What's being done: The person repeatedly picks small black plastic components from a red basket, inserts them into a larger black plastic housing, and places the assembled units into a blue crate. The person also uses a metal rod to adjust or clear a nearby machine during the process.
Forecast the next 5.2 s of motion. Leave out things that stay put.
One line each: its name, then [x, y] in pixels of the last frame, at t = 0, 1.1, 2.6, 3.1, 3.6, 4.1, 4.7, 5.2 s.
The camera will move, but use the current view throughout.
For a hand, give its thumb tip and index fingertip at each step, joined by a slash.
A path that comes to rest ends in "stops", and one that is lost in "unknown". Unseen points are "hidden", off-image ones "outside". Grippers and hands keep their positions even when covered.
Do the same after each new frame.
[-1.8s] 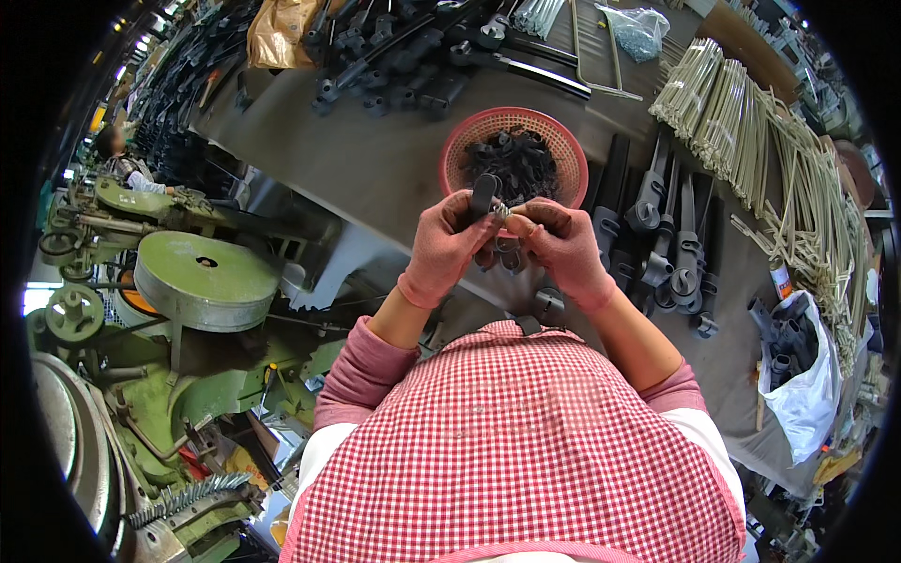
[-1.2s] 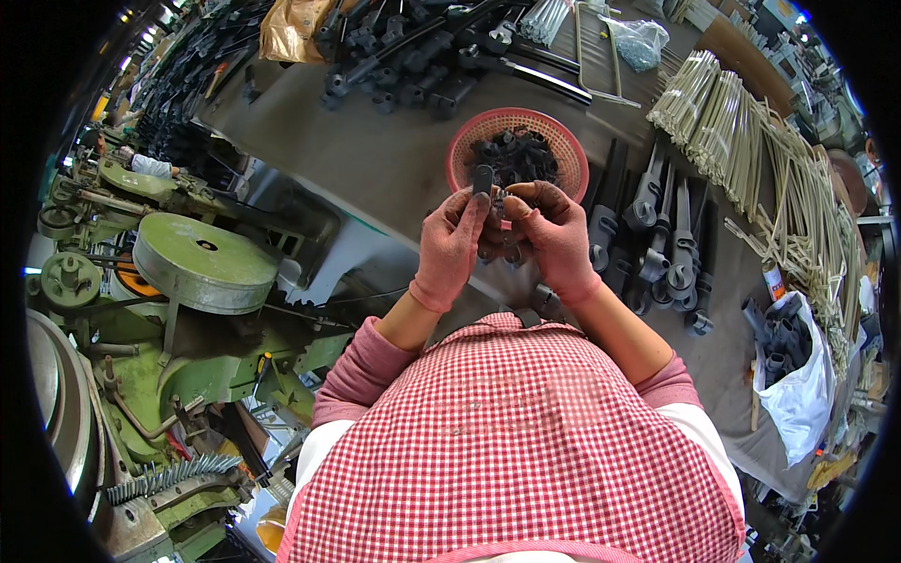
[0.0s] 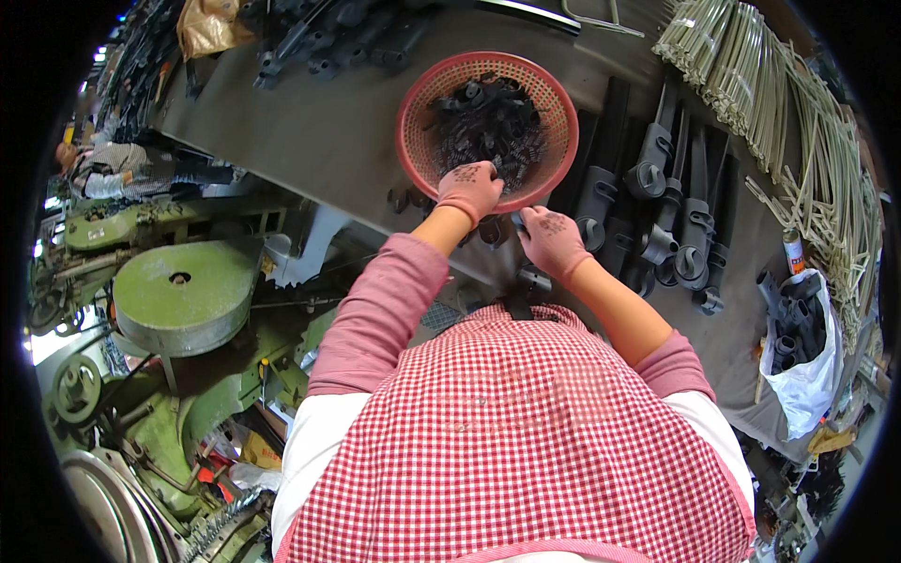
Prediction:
small black plastic clip: [497, 165] [473, 128] [491, 245] [494, 245] [494, 245] hidden hidden hidden
small black plastic clip: hidden hidden hidden [448, 118] [433, 157] [451, 262] hidden hidden
left hand: [500, 182]/[490, 177] [469, 138]/[475, 141] [452, 137]/[475, 119] [446, 128]/[442, 117] [427, 175]/[446, 175] [432, 274]/[441, 265] [458, 173]/[462, 165] [449, 147]/[462, 142]
right hand: [522, 234]/[528, 223] [537, 177]/[528, 176] [502, 261]/[499, 252] [540, 226]/[528, 225] [500, 212]/[485, 214] [456, 270]/[449, 259] [483, 285]/[486, 277] [507, 261]/[490, 253]

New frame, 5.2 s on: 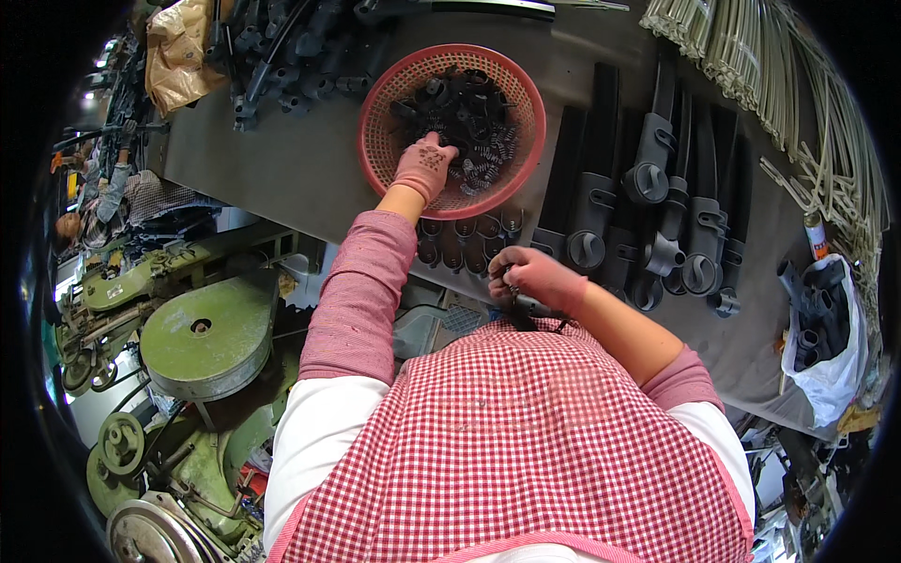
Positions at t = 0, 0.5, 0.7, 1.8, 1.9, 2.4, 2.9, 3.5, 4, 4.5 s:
small black plastic clip: hidden [423, 169] [408, 245] [349, 315] [346, 319] [361, 314] [415, 329] [402, 248] hidden hidden
small black plastic clip: hidden hidden hidden hidden hidden hidden hidden hidden [467, 137] [462, 210]
small metal spring: hidden [488, 227] [474, 241] [394, 331] [392, 339] [389, 328] hidden hidden hidden hidden
left hand: [438, 162]/[451, 154] [439, 192]/[443, 186] [437, 273]/[430, 252] [368, 323]/[374, 318] [367, 326]/[373, 323] [378, 322]/[389, 315] [412, 341]/[416, 340] [409, 251]/[398, 241] [477, 139]/[479, 143] [469, 252]/[470, 223]
right hand: [506, 280]/[490, 272] [502, 216]/[489, 196] [454, 244]/[438, 218] [404, 342]/[401, 321] [402, 349]/[395, 333] [408, 333]/[401, 324] [423, 340]/[425, 330] [509, 259]/[507, 279] [525, 227]/[521, 229] [488, 238]/[471, 246]

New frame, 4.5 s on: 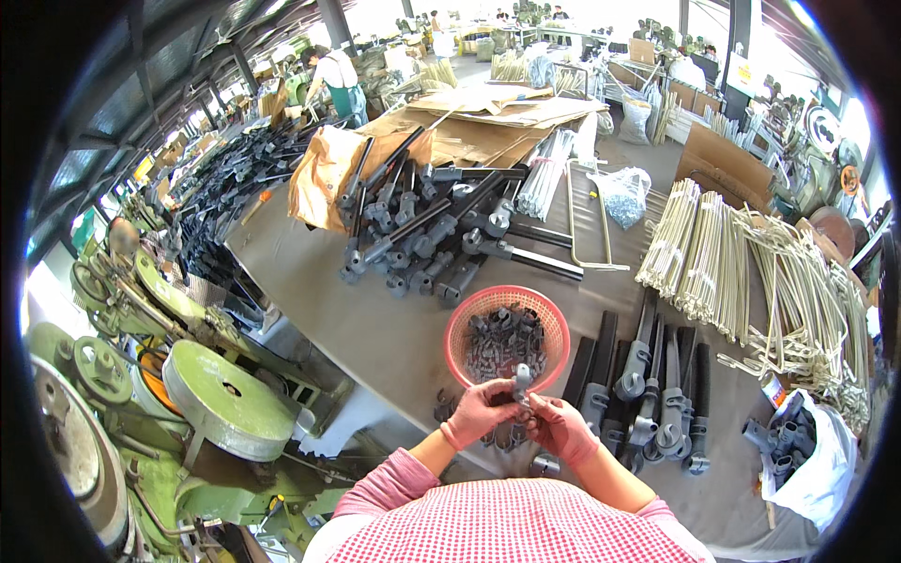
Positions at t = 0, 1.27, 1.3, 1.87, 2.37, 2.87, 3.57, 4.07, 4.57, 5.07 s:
small black plastic clip: [522, 380] [473, 413] [474, 412] [469, 422] [419, 445] hidden hidden hidden hidden hidden
small black plastic clip: hidden hidden hidden hidden hidden hidden [497, 345] [511, 394] [490, 416] [458, 460]
left hand: [520, 407]/[523, 390] [469, 422]/[478, 416] [469, 423]/[479, 415] [459, 431]/[463, 433] [413, 437]/[419, 440] [413, 390]/[412, 395] [500, 349]/[500, 345] [514, 393]/[518, 384] [481, 427]/[487, 425] [460, 466]/[454, 456]
right hand: [535, 398]/[522, 404] [497, 430]/[494, 425] [495, 432]/[492, 425] [482, 432]/[480, 427] [502, 461]/[497, 455] [546, 452]/[542, 452] [568, 425]/[562, 426] [531, 394]/[531, 388] [501, 433]/[497, 418] [512, 487]/[513, 472]

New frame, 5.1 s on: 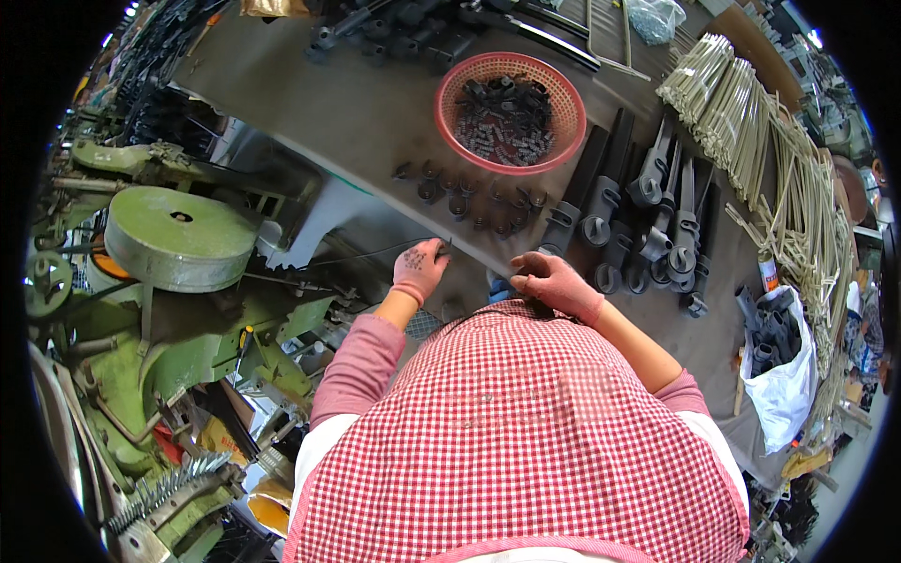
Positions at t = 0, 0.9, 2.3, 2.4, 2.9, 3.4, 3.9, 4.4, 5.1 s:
small black plastic clip: hidden hidden [532, 89] [504, 68] [526, 75] [545, 215] [684, 230] [713, 204] [491, 321]
black tube with plastic hinge housing: [656, 159] [656, 159] [656, 159] [656, 159] [656, 159] [656, 159] [656, 159] [637, 161] [449, 300]
left hand: [447, 256]/[439, 245] [507, 117]/[497, 115] [514, 72]/[518, 75] [511, 62]/[517, 69] [507, 86]/[519, 75] [528, 218]/[532, 210] [646, 193]/[649, 198] [652, 153]/[634, 140] [435, 257]/[450, 259]
right hand: [515, 282]/[513, 265] [501, 162]/[497, 159] [551, 107]/[547, 97] [558, 109]/[553, 95] [545, 104]/[538, 84] [530, 246]/[545, 222] [668, 241]/[674, 237] [714, 219]/[708, 202] [523, 309]/[508, 303]

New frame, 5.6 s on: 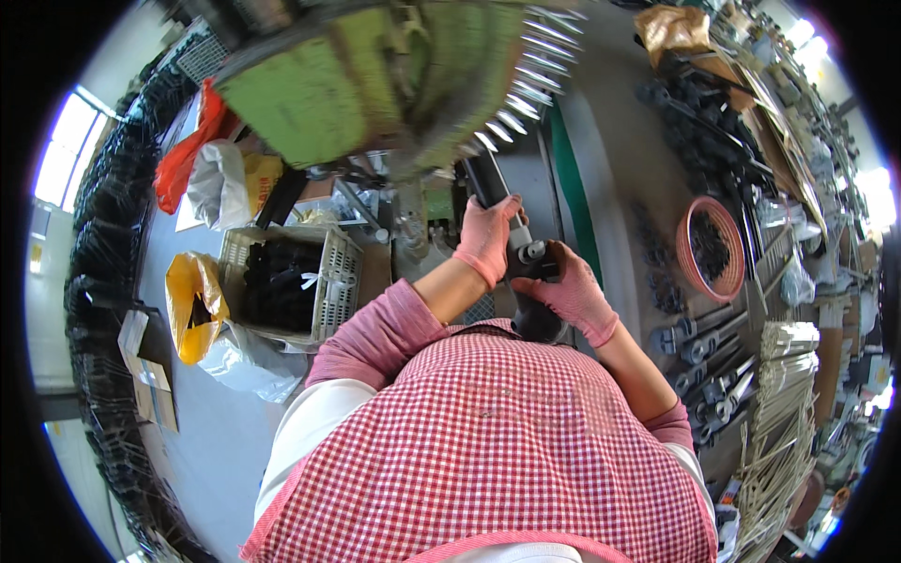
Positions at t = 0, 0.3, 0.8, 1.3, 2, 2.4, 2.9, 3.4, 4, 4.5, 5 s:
small black plastic clip: [532, 253] [482, 219] hidden hidden hidden hidden hidden hidden hidden hidden hidden
black tube with plastic hinge housing: [510, 232] [467, 216] [382, 172] [372, 195] [351, 200] [378, 209] [671, 146] [727, 99] hidden hidden hidden
black tube with plastic hinge housing: [692, 325] [692, 325] [692, 325] [692, 325] [692, 325] [692, 325] [692, 325] [692, 325] [689, 328] [653, 239] [631, 212]
left hand: [516, 192]/[511, 196] [448, 196]/[449, 192] [362, 179]/[388, 175] [357, 178]/[367, 180] [331, 176]/[342, 171] [317, 170]/[323, 155] [350, 311]/[356, 316] [438, 294]/[436, 293] [539, 265]/[537, 264] [669, 207]/[668, 215] [637, 174]/[644, 194]
right hand: [520, 284]/[534, 255] [468, 254]/[479, 232] [409, 203]/[404, 192] [411, 234]/[426, 201] [410, 240]/[425, 218] [417, 230]/[441, 201] [670, 158]/[670, 159] [708, 337]/[722, 347] [683, 318]/[709, 333] [666, 267]/[675, 263] [649, 312]/[659, 310]

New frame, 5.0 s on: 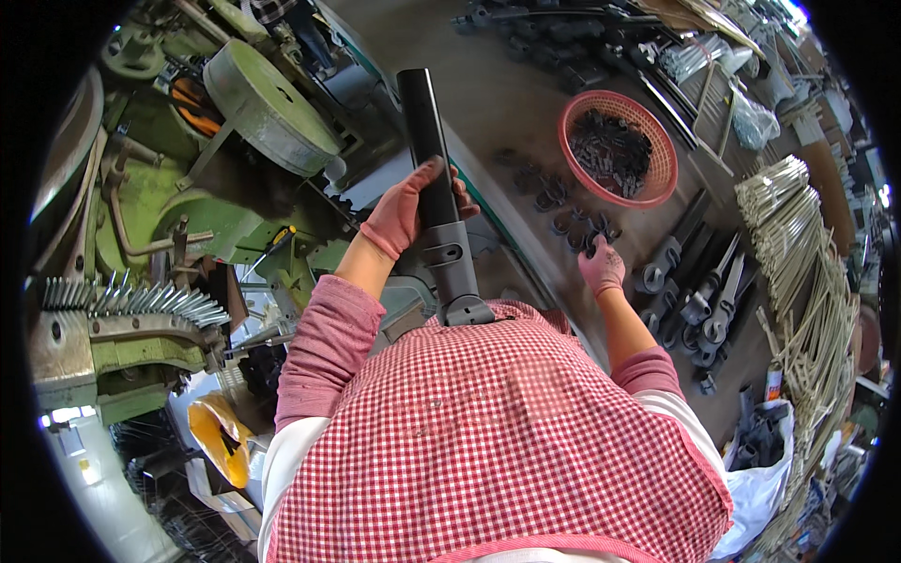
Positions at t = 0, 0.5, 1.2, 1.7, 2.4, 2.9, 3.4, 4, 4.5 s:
small black plastic clip: [591, 246] [587, 264] [385, 274] hidden hidden hidden hidden hidden hidden
black tube with plastic hinge housing: [438, 211] [415, 220] [346, 255] [240, 324] [226, 323] [245, 326] [247, 335] [404, 259] hidden
left hand: [429, 159]/[453, 172] [418, 197]/[432, 205] [341, 221]/[356, 232] [264, 336]/[260, 326] [211, 316]/[226, 301] [235, 316]/[244, 316] [239, 326]/[244, 321] [246, 353]/[254, 357] [322, 406]/[327, 408]
right hand: [582, 253]/[595, 243] [575, 263]/[577, 260] [392, 271]/[400, 260] [275, 334]/[276, 319] [256, 350]/[254, 328] [283, 349]/[286, 314] [285, 355]/[287, 325] [406, 287]/[420, 285] [409, 111]/[408, 115]

